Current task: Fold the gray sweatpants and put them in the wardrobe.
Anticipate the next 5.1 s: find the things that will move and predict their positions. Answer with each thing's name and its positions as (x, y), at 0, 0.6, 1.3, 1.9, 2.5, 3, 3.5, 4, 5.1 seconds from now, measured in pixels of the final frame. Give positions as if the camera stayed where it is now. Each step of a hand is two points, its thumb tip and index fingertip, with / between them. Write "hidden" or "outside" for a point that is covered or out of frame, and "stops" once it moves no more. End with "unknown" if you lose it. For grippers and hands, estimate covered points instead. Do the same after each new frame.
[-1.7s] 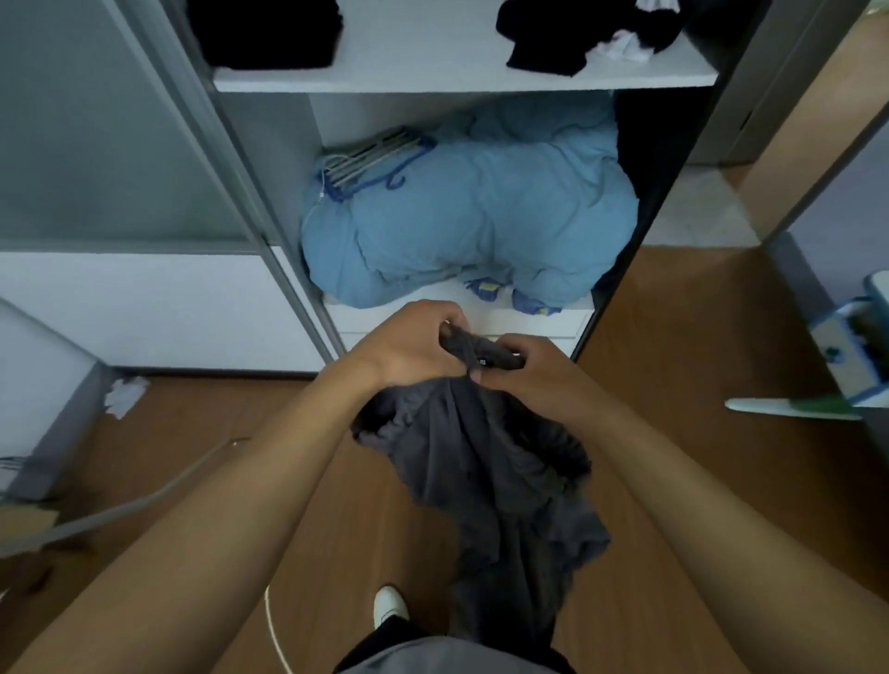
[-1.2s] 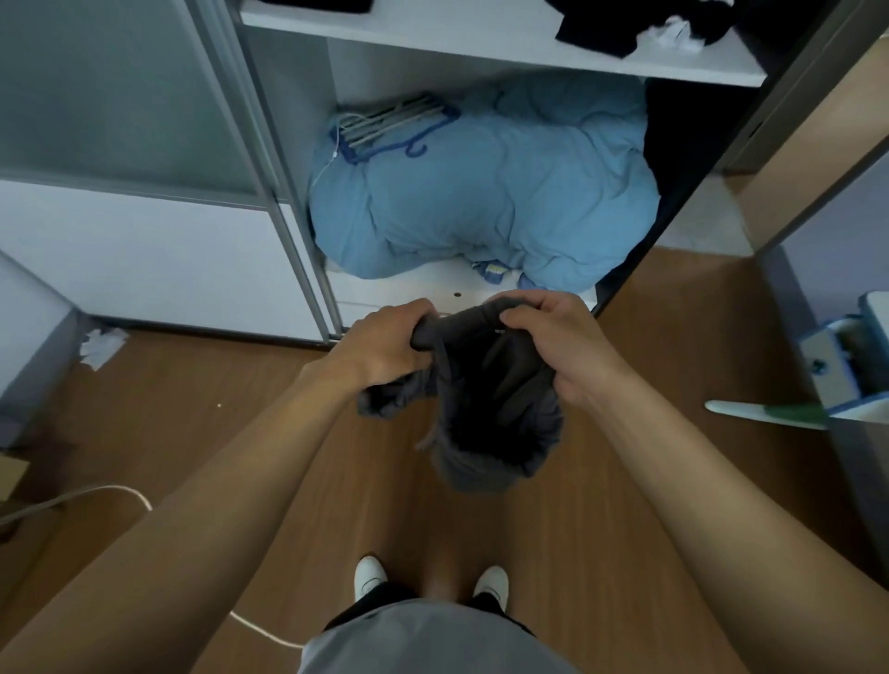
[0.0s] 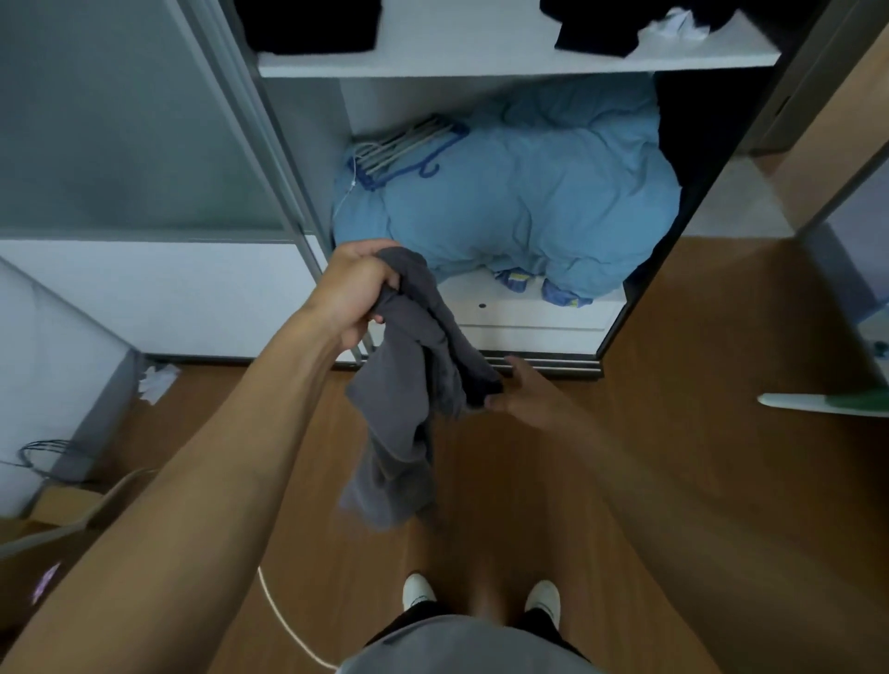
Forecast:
gray sweatpants: (414, 368) (445, 411) (514, 389) (510, 393) (452, 412) (465, 382) (482, 380) (506, 404) (499, 372)
left hand: (384, 296)/(414, 279) (307, 380)/(320, 378) (521, 385)/(489, 303) (492, 376)/(486, 368) (411, 339)/(430, 322) (442, 343)/(453, 326) (425, 331)/(442, 333) (470, 370)/(463, 329) (459, 358)/(465, 344)
right hand: (485, 403)/(497, 368) (574, 322)/(560, 302) (531, 246)/(507, 224) (535, 274)/(509, 274) (515, 373)/(503, 379) (478, 400)/(503, 365) (534, 359)/(539, 326) (556, 334)/(524, 308) (547, 305)/(541, 308)

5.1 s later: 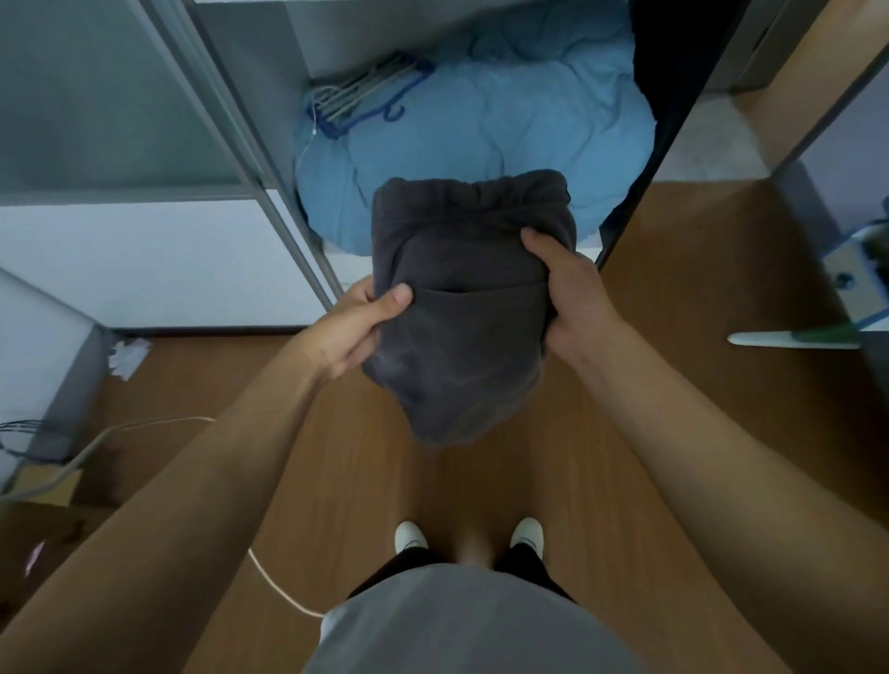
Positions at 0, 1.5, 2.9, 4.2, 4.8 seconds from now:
gray sweatpants: (465, 306) (467, 341) (472, 359) (432, 362) (439, 363)
left hand: (421, 289)/(430, 281) (402, 345)/(419, 354) (433, 324)/(438, 320) (403, 297)/(405, 310) (399, 278)/(407, 294)
right hand: (512, 232)/(507, 239) (501, 278)/(468, 274) (523, 263)/(495, 285) (484, 316)/(482, 280) (477, 297)/(477, 266)

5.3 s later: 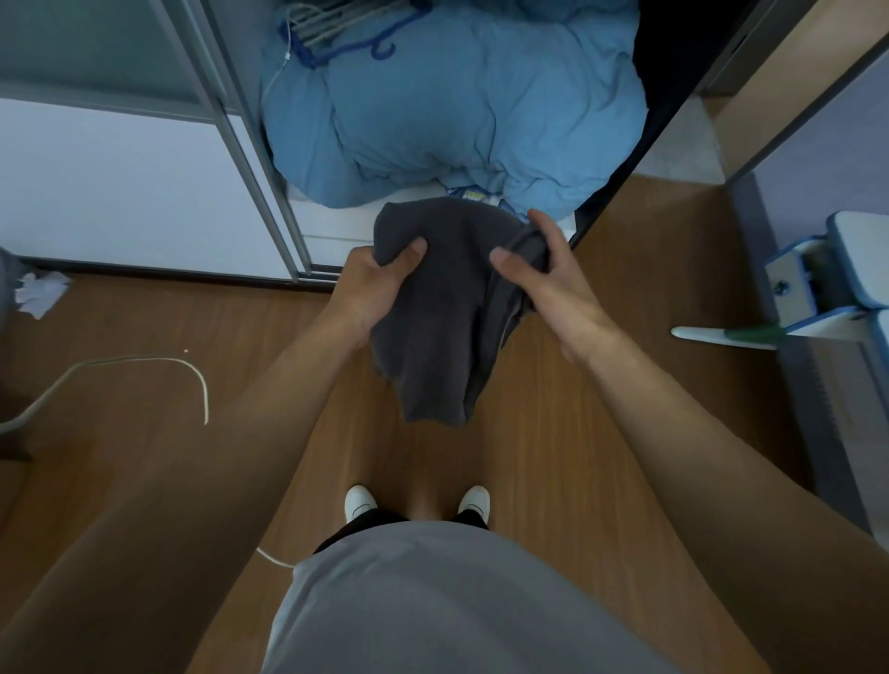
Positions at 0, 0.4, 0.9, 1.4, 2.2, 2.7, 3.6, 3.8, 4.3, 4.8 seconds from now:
gray sweatpants: (447, 303) (433, 314) (459, 282) (453, 272) (472, 279) (488, 264) (451, 277) (459, 290) (461, 315) (432, 328)
left hand: (425, 237)/(421, 256) (418, 286)/(407, 259) (408, 216)/(423, 220) (392, 199)/(402, 205) (419, 154)/(435, 184) (438, 189)/(445, 171) (394, 157)/(401, 158) (389, 200)/(401, 214) (420, 237)/(443, 248) (398, 296)/(392, 279)
right hand: (493, 254)/(522, 215) (511, 245)/(499, 223) (542, 222)/(573, 203) (528, 213)/(530, 220) (550, 187)/(538, 190) (572, 188)/(563, 185) (509, 270)/(484, 250) (528, 230)/(492, 225) (583, 213)/(519, 235) (481, 278)/(474, 273)

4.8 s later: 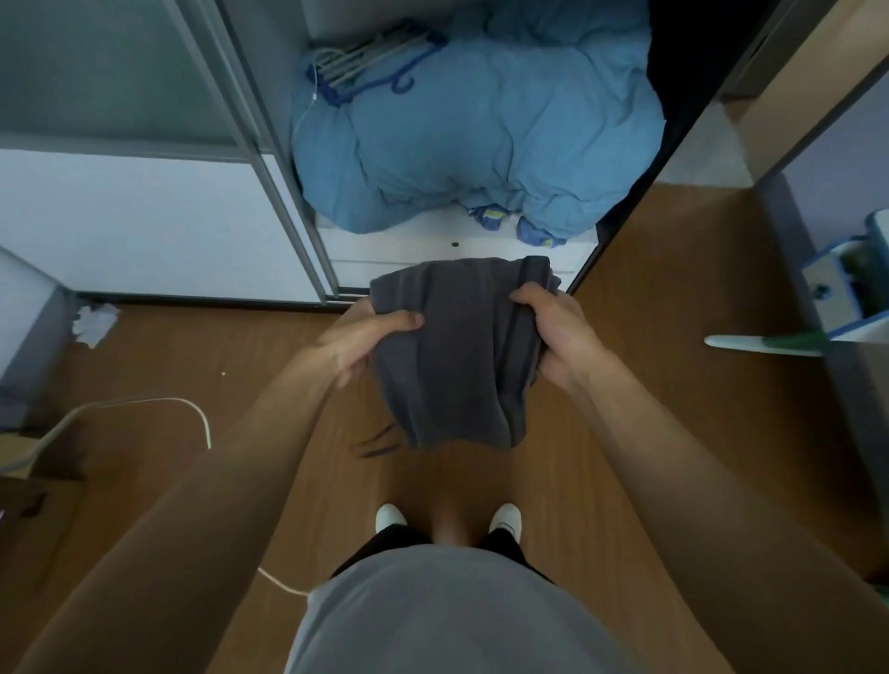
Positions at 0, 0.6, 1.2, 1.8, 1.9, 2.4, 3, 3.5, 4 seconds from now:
gray sweatpants: (458, 347) (429, 333) (383, 285) (432, 131) (447, 95) outside outside outside outside
left hand: (426, 318)/(419, 302) (367, 318)/(373, 284) (338, 254)/(349, 194) (402, 116)/(382, 35) (407, 97)/(387, 7) outside outside outside outside
right hand: (505, 298)/(497, 293) (493, 305)/(468, 282) (403, 302)/(454, 234) (477, 94)/(487, 96) (484, 50)/(488, 44) outside outside outside outside

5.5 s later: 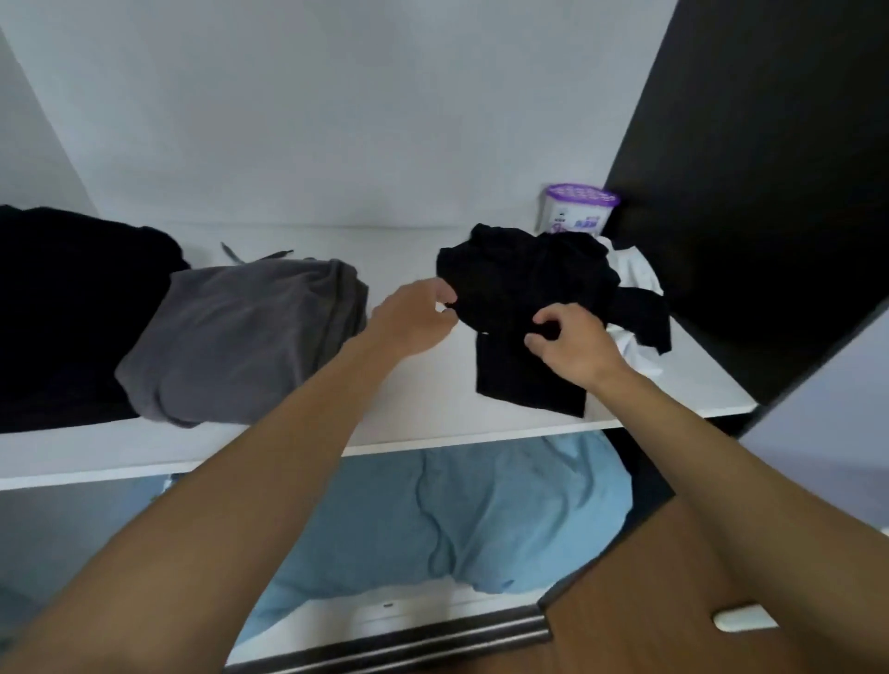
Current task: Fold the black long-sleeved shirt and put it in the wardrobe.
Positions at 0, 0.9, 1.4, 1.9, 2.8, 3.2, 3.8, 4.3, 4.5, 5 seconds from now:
black long-sleeved shirt: (531, 299) (554, 303) (535, 346) (511, 393) outside outside outside outside outside outside
left hand: (447, 313)/(453, 297) (558, 287)/(572, 285) (539, 415)/(545, 414) (468, 411)/(483, 388) outside outside unknown
right hand: (526, 338)/(535, 322) (567, 372)/(562, 365) (589, 298)/(571, 257) (549, 554)/(531, 546) outside outside unknown

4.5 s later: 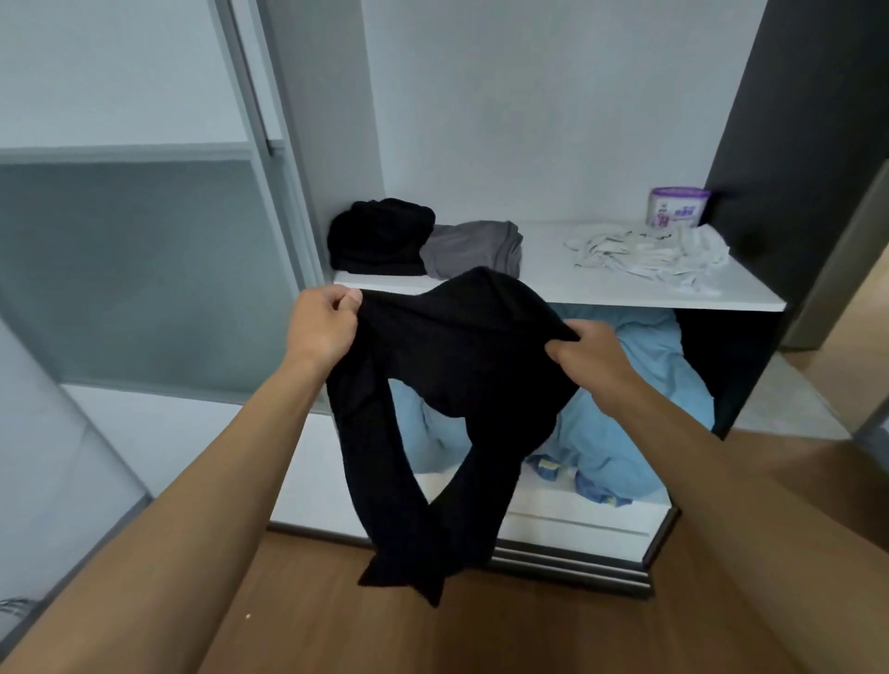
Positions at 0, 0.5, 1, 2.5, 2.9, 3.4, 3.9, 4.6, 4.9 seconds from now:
black long-sleeved shirt: (472, 368) (508, 416) (528, 411) (470, 432) (470, 419) (497, 417) (497, 454) (517, 462) (508, 460)
left hand: (353, 292)/(342, 318) (423, 320)/(421, 294) (494, 278)/(489, 286) (440, 293)/(445, 304) (400, 307)/(410, 327) (418, 308)/(428, 332) (510, 345)/(501, 379) (520, 388)/(528, 391) (513, 379)/(516, 385)
right hand: (553, 353)/(553, 354) (511, 300)/(501, 298) (563, 346)/(583, 362) (552, 353)/(543, 367) (537, 351)/(529, 361) (581, 323)/(599, 331) (545, 354)/(544, 372) (543, 379)/(540, 363) (532, 375)/(548, 363)

